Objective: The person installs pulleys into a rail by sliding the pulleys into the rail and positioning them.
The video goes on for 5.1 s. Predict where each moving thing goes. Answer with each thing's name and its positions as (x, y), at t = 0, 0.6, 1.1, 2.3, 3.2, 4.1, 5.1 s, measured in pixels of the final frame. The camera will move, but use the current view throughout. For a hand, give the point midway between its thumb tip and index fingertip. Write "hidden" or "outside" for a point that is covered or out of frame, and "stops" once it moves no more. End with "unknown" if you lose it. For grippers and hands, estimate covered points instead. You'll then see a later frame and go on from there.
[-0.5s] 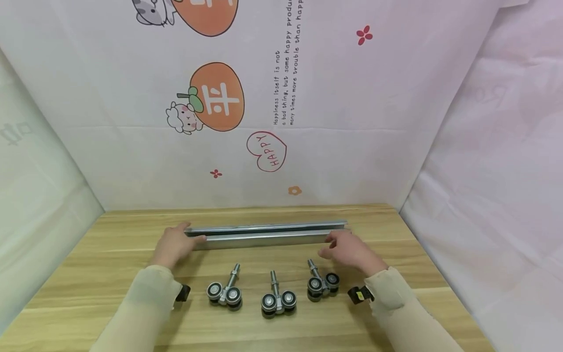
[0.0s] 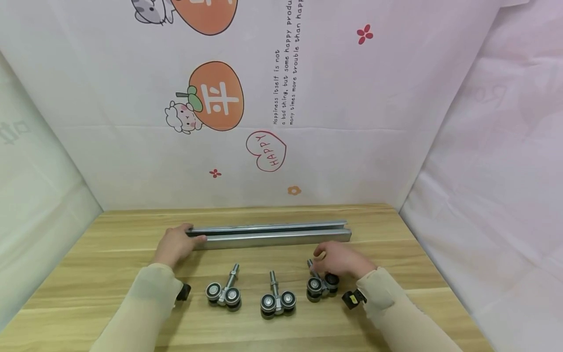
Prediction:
metal four-wheel pulley with bolt: (322, 283) (321, 283) (321, 283) (324, 278) (324, 272) (331, 272) (330, 271)
right hand: (317, 262) (315, 268) (317, 270) (320, 261) (324, 253) (336, 262) (335, 256)

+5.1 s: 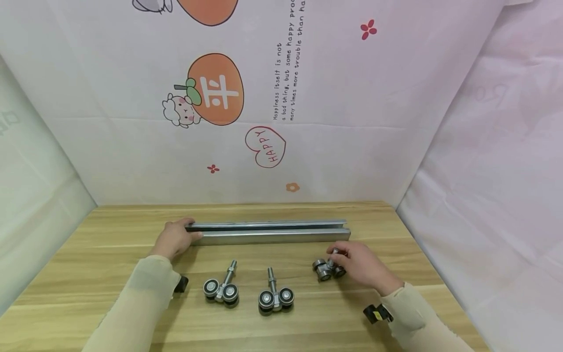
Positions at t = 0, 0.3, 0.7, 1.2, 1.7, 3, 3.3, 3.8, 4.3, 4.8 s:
metal four-wheel pulley with bolt: (329, 268) (331, 266) (337, 262) (348, 255) (363, 246) (379, 233) (382, 231) (377, 231) (368, 231) (359, 231)
right hand: (335, 254) (339, 251) (345, 247) (357, 240) (373, 231) (390, 220) (393, 220) (389, 218) (379, 218) (371, 218)

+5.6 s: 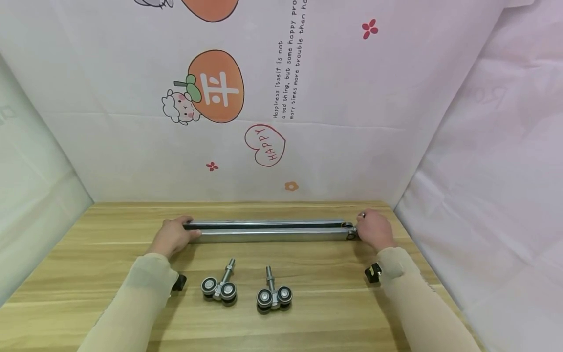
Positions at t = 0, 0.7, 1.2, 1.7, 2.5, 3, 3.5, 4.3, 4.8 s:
metal four-wheel pulley with bolt: (354, 230) (354, 229) (349, 221) (347, 221) (341, 218) (322, 218) (305, 218) (274, 216) (248, 216)
right hand: (365, 216) (361, 216) (352, 216) (351, 217) (345, 216) (326, 219) (308, 221) (280, 221) (251, 222)

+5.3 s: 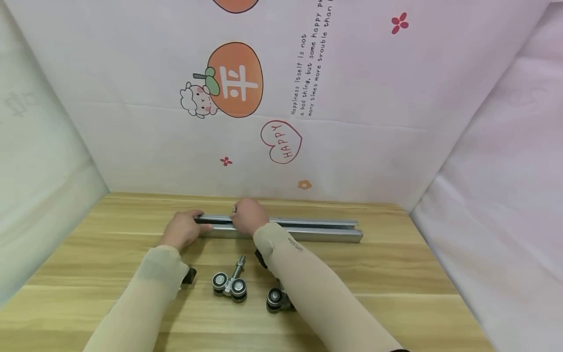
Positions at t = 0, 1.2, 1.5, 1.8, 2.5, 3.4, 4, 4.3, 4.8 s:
metal four-wheel pulley with bolt: (235, 211) (196, 211) (196, 210) (193, 210) (193, 210) (195, 215) stops
left hand: (213, 218) (203, 221) (202, 221) (200, 220) (199, 219) (207, 217) stops
right hand: (239, 217) (204, 214) (203, 215) (199, 214) (197, 214) (258, 208) (295, 241) (301, 250) (297, 260)

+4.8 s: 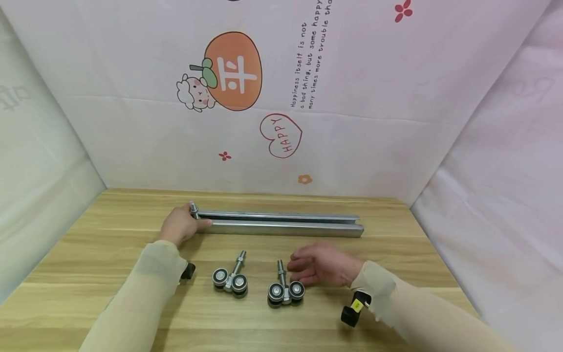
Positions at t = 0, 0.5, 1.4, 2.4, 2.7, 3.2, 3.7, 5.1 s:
metal four-wheel pulley with bolt: (285, 288) (285, 288) (285, 290) (291, 283) (294, 279) (297, 276) (300, 270) (302, 276)
right hand: (298, 256) (289, 256) (283, 264) (288, 257) (292, 251) (295, 248) (300, 245) (310, 263)

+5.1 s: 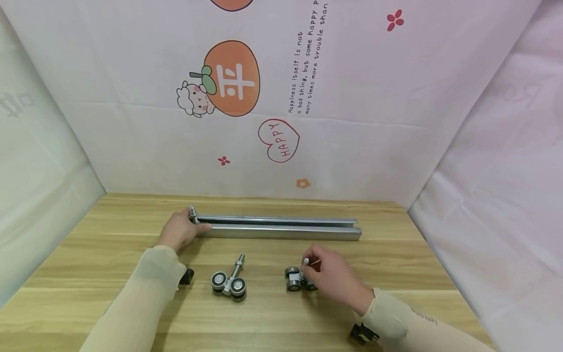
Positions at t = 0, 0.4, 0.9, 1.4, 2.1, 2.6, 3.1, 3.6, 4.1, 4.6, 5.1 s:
metal four-wheel pulley with bolt: (300, 278) (302, 278) (307, 279) (314, 277) (322, 275) (336, 272) (359, 264) (383, 256) (400, 250) (409, 247) (409, 244)
right hand: (307, 265) (310, 268) (315, 268) (324, 266) (330, 263) (346, 258) (370, 250) (395, 242) (413, 237) (422, 232) (424, 230)

